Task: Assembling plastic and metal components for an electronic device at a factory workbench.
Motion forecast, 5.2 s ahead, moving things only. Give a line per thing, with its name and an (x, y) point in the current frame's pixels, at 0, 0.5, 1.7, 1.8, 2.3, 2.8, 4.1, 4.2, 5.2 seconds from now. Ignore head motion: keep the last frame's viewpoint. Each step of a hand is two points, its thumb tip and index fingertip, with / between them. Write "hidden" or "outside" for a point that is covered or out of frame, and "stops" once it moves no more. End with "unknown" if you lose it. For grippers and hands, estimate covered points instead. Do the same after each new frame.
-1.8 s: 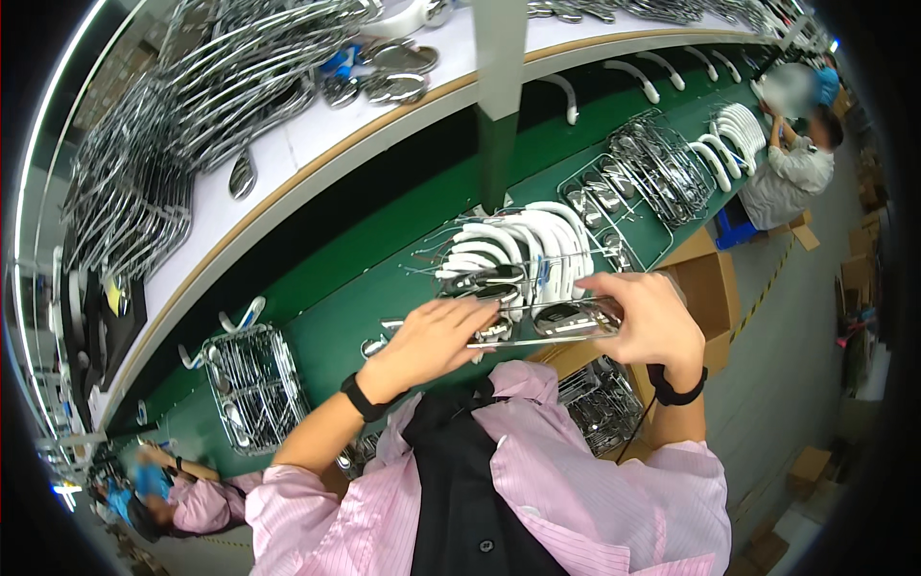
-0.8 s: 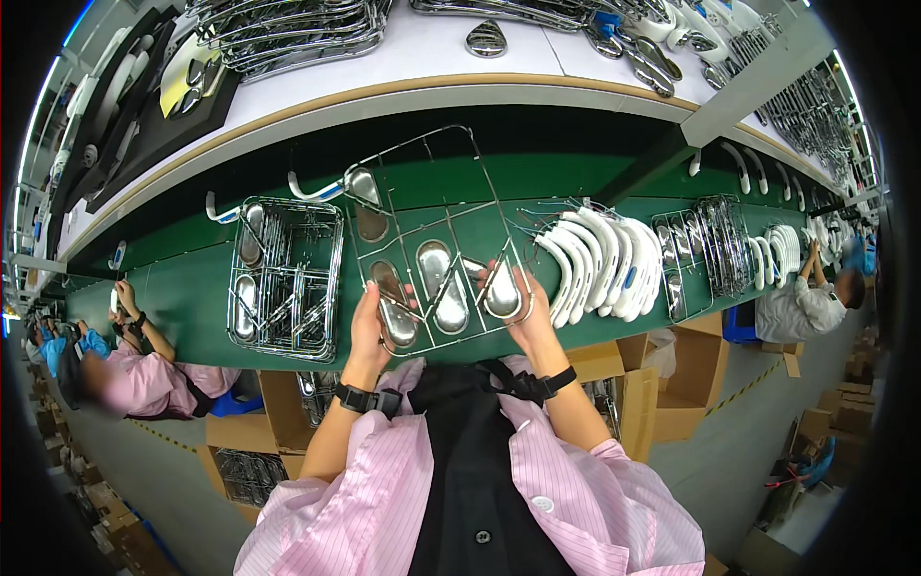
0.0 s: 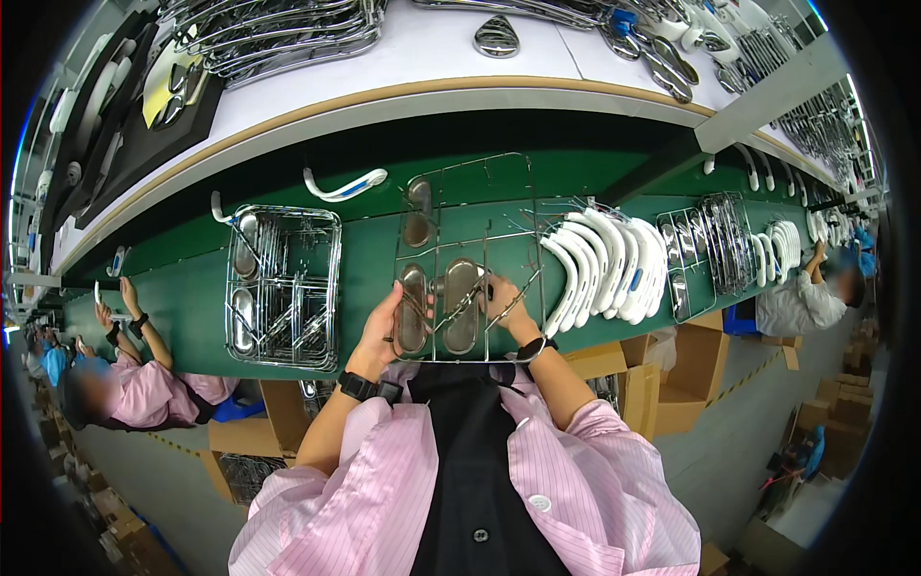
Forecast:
chrome sprue frame: (468, 259) (473, 249) (357, 256) (299, 270) (285, 283) (306, 283) hidden hidden hidden
stack of chrome sprue frames: (283, 285) (283, 285) (283, 285) (283, 285) (283, 285) (289, 283) (301, 283) (301, 284) (318, 284)
chrome teardrop cap: (460, 305) (477, 315) (478, 269) (477, 267) (485, 264) stops
left hand: (394, 282)/(423, 288) (400, 277)/(428, 279) (289, 293)/(315, 287) (239, 310)/(258, 312) (235, 309)/(239, 319) (235, 290)/(242, 286) (294, 314)/(268, 310) stops
right hand: (481, 295)/(484, 281) (495, 273)/(486, 264) (475, 289)/(473, 279) (464, 285)/(466, 267) (339, 309)/(345, 298) (343, 294)/(348, 287) (377, 273)/(374, 255) (374, 273)/(373, 254) (379, 264)/(383, 246)

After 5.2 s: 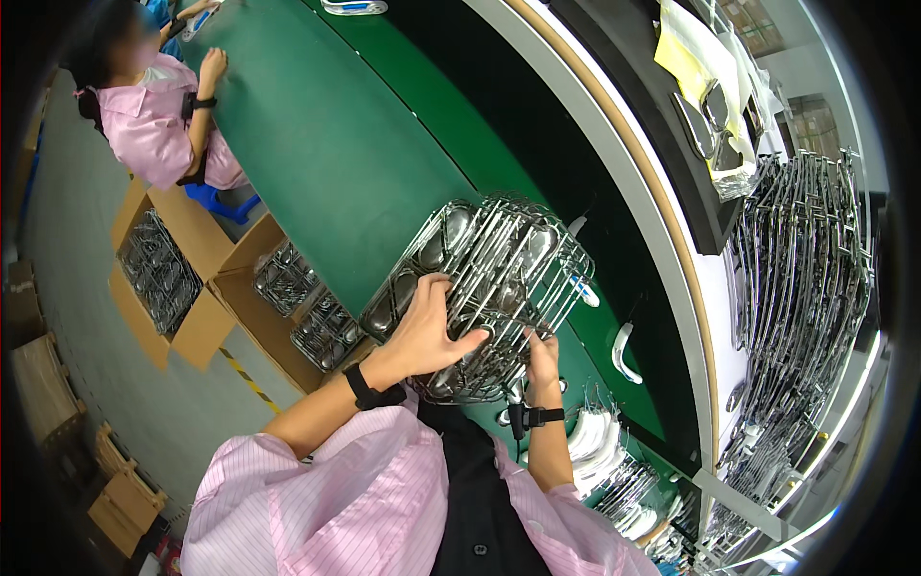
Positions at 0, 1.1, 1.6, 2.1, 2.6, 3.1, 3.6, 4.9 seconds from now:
stack of chrome sprue frames: (482, 295) (468, 320) (452, 305) (449, 284) stops
white curved plastic housing: (619, 354) (619, 354) (619, 354) (619, 354) (642, 411) (667, 462) (618, 448) hidden
white curved plastic housing: (578, 282) (578, 282) (578, 282) (578, 282) (578, 282) (579, 297) (555, 384) (572, 439)
left hand: (481, 336)/(447, 280) (546, 366)/(560, 363) (569, 373)/(557, 344) (438, 329)/(437, 294) (589, 365)/(583, 356) (588, 297)/(578, 301) (571, 393)/(567, 385) (462, 321)/(448, 274)
right hand: (523, 330)/(533, 317) (443, 262)/(419, 264) (427, 253)/(396, 246) (589, 353)/(603, 339) (623, 377)/(626, 374) (639, 451)/(648, 446) (590, 430)/(595, 430) (567, 432)/(588, 439)

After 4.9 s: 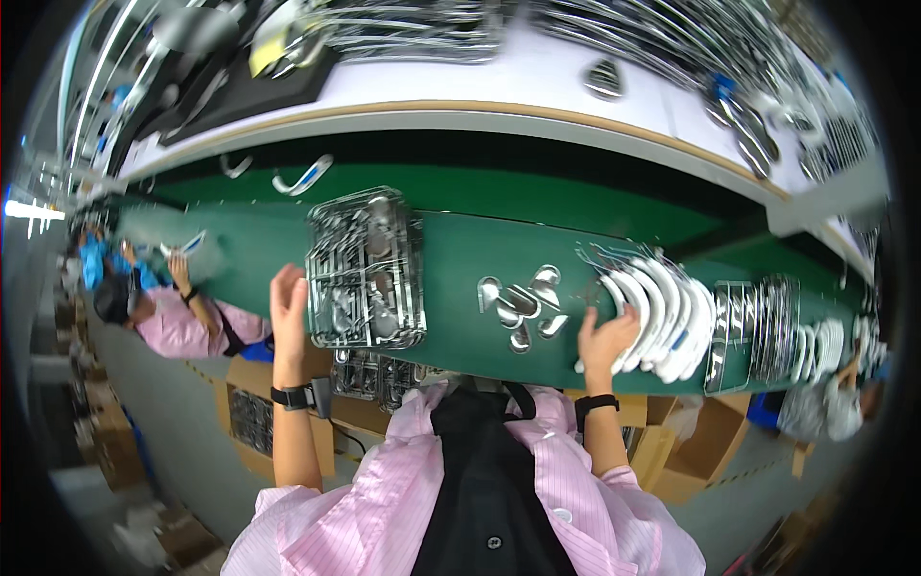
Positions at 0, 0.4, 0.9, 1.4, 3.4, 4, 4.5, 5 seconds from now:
stack of chrome sprue frames: (366, 271) (368, 277) (384, 296) (382, 363) (367, 376) (331, 370) (316, 375) (316, 375)
left hand: (308, 284)/(297, 268) (322, 292)/(343, 290) (351, 315)/(369, 307) (371, 370)/(389, 361) (382, 394)/(370, 374) (377, 395)/(364, 370) (370, 396)/(356, 382) (369, 396)/(350, 389)
right hand: (589, 313)/(619, 303) (427, 284)/(435, 284) (475, 276)/(473, 282) (481, 338)/(477, 339) (402, 421)/(417, 404) (398, 442)/(414, 420) (523, 448)/(535, 434) (506, 460)/(515, 450)

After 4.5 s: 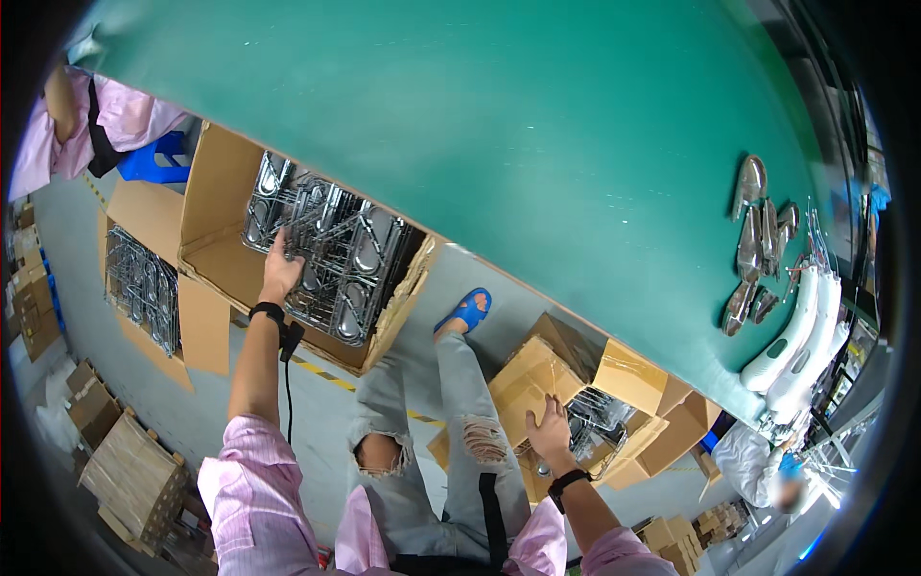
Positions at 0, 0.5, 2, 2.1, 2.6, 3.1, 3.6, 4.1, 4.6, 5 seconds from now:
white curved plastic housing: outside outside outside outside (665, 31) (788, 18) hidden hidden hidden hidden
chrome teardrop cap: (763, 304) (763, 304) (720, 292) (721, 294) (836, 325) hidden hidden hidden hidden hidden
left hand: (300, 259)/(282, 228) (299, 262)/(268, 241) (712, 23)/(667, 33) (730, 19)/(680, 44) outside unknown
right hand: (530, 414)/(549, 395) (504, 429)/(518, 413) (719, 284)/(724, 296) (716, 288)/(710, 297) (827, 312)/(821, 291) unknown

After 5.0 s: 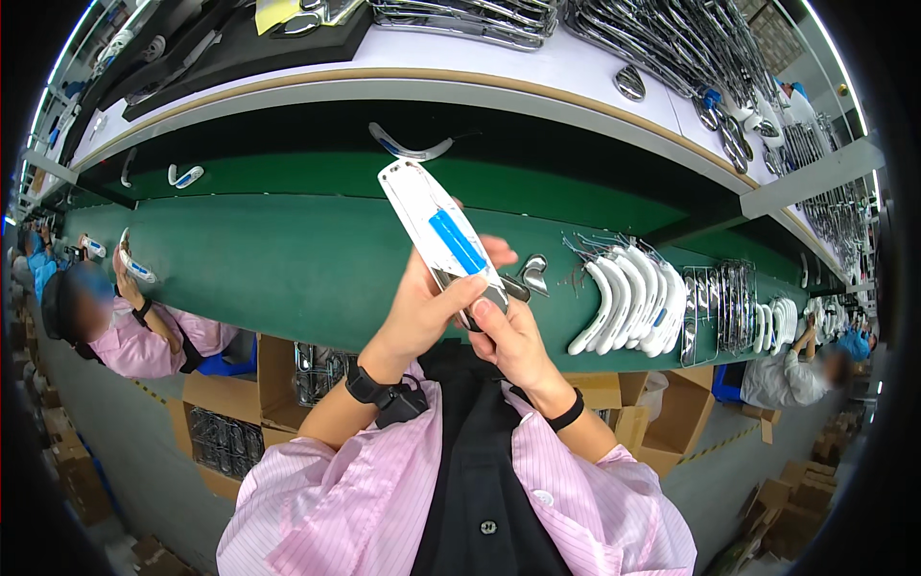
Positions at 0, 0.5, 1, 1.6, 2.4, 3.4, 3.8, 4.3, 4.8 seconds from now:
white curved plastic housing: (439, 235) (435, 221) (509, 219) (532, 222) (616, 192) stops
white curved plastic housing: (407, 151) (407, 151) (407, 151) (407, 151) (407, 151) (407, 151) (592, 165) (550, 157) (233, 264)
chrome teardrop cap: (485, 305) (454, 316) (474, 322) hidden hidden hidden hidden hidden hidden
chrome teardrop cap: hidden hidden hidden hidden (559, 304) (526, 290) (551, 314) (545, 316) (564, 295)
left hand: (481, 279)/(457, 206) (459, 277)/(438, 214) (478, 262)/(494, 219) (420, 255)/(426, 247) (415, 458)/(412, 448) (442, 202)/(445, 181) (485, 171)/(491, 159) (447, 222)/(447, 221) (403, 267)/(409, 242)
right hand: (480, 299)/(470, 326) (496, 293)/(505, 293) (484, 309)/(489, 305) (524, 239)/(527, 239) (549, 306)/(555, 294) (527, 294)/(537, 286) (551, 321)/(557, 313) (535, 315)/(559, 326) (551, 302)/(567, 294)

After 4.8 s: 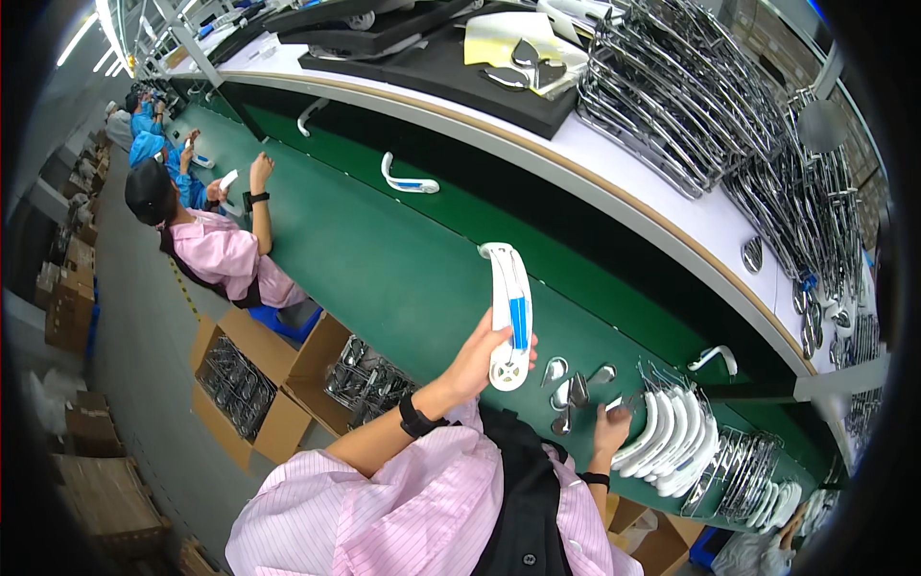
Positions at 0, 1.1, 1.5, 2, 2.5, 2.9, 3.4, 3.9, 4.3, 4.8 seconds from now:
white curved plastic housing: (511, 314) (430, 364) (443, 343) (496, 310) (627, 313) (546, 290) (576, 270) (640, 285) stops
white curved plastic housing: (404, 181) (404, 181) (404, 181) (404, 181) (404, 181) (404, 181) (404, 181) (531, 206) (528, 199) (479, 198)
chrome teardrop cap: (616, 405) (555, 375) (560, 367) (528, 367) (535, 379) (548, 363) hidden hidden hidden hidden
chrome teardrop cap: hidden hidden hidden hidden hidden hidden hidden (573, 393) (588, 384) (595, 365)
left hand: (509, 329)/(520, 308) (551, 347)/(543, 295) (557, 341)/(561, 295) (515, 316)/(543, 295) (544, 328)/(573, 324) (555, 320)/(569, 304) (468, 282)/(463, 260) (472, 248)/(485, 231) (532, 240)/(533, 253) (505, 237)/(506, 247)
right hand: (602, 407)/(618, 405) (569, 369)/(552, 375) (568, 364)/(548, 379) (552, 372)/(566, 366) (546, 374)/(552, 373) (559, 347)/(561, 327) (575, 325)/(588, 327) (610, 383)/(623, 383) (600, 376)/(607, 362) (611, 385)/(616, 380)

